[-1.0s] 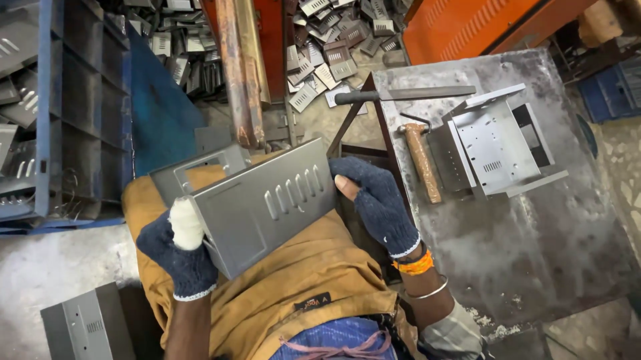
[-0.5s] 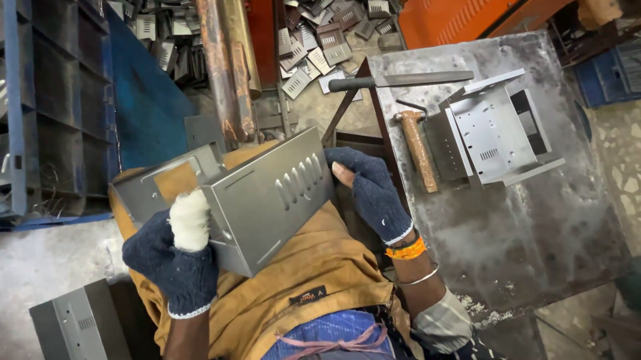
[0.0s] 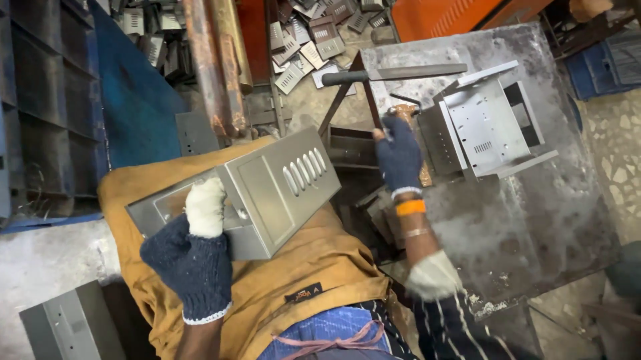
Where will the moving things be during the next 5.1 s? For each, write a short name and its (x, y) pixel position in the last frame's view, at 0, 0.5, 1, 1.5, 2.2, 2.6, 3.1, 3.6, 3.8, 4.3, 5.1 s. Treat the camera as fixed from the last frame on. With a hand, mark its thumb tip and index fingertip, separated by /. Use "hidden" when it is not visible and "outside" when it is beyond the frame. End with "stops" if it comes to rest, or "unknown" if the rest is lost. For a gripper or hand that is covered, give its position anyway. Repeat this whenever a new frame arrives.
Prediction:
gray louvered sheet-metal housing: (250, 195) (250, 198) (227, 186) (233, 185) (225, 189) (242, 199) (252, 198) (251, 202) (251, 203) (246, 192) (239, 202)
hammer with brown handle: (412, 140) (402, 150) (374, 261) (349, 226) (354, 241) (386, 221) (375, 217) (392, 223) (374, 232) (387, 211) (401, 146)
left hand: (227, 183)/(238, 181) (192, 209)/(201, 227) (184, 217)/(191, 213) (177, 212)/(185, 189) (172, 220)/(180, 200) (173, 208)/(183, 227) (184, 200)/(188, 223) (181, 209)/(183, 224) (187, 205)/(185, 227) (181, 198)/(181, 219) (169, 208)/(168, 225)
right hand: (376, 132)/(386, 122) (399, 146)/(393, 137) (338, 240)/(349, 218) (324, 229)/(340, 198) (332, 238)/(344, 209) (389, 177)/(377, 171) (359, 185)/(353, 171) (364, 206)/(354, 185) (352, 205)/(340, 192) (376, 213)/(375, 193) (387, 135)/(399, 126)

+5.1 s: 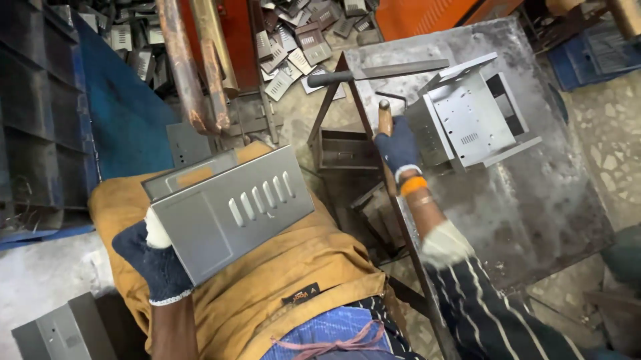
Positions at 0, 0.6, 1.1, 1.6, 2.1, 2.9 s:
gray louvered sheet-metal housing: (230, 209) (153, 166) (117, 125) (128, 128) (133, 116) (168, 200)
left hand: (161, 219)/(162, 236) (208, 141)/(183, 157) (190, 120)/(175, 117) (197, 122)/(178, 128) (205, 112)/(184, 117) (231, 164)/(216, 191)
right hand: (374, 135)/(385, 126) (257, 175)/(249, 120) (220, 164)/(225, 86) (230, 158)/(232, 92) (233, 151)/(235, 92) (261, 196)/(260, 127)

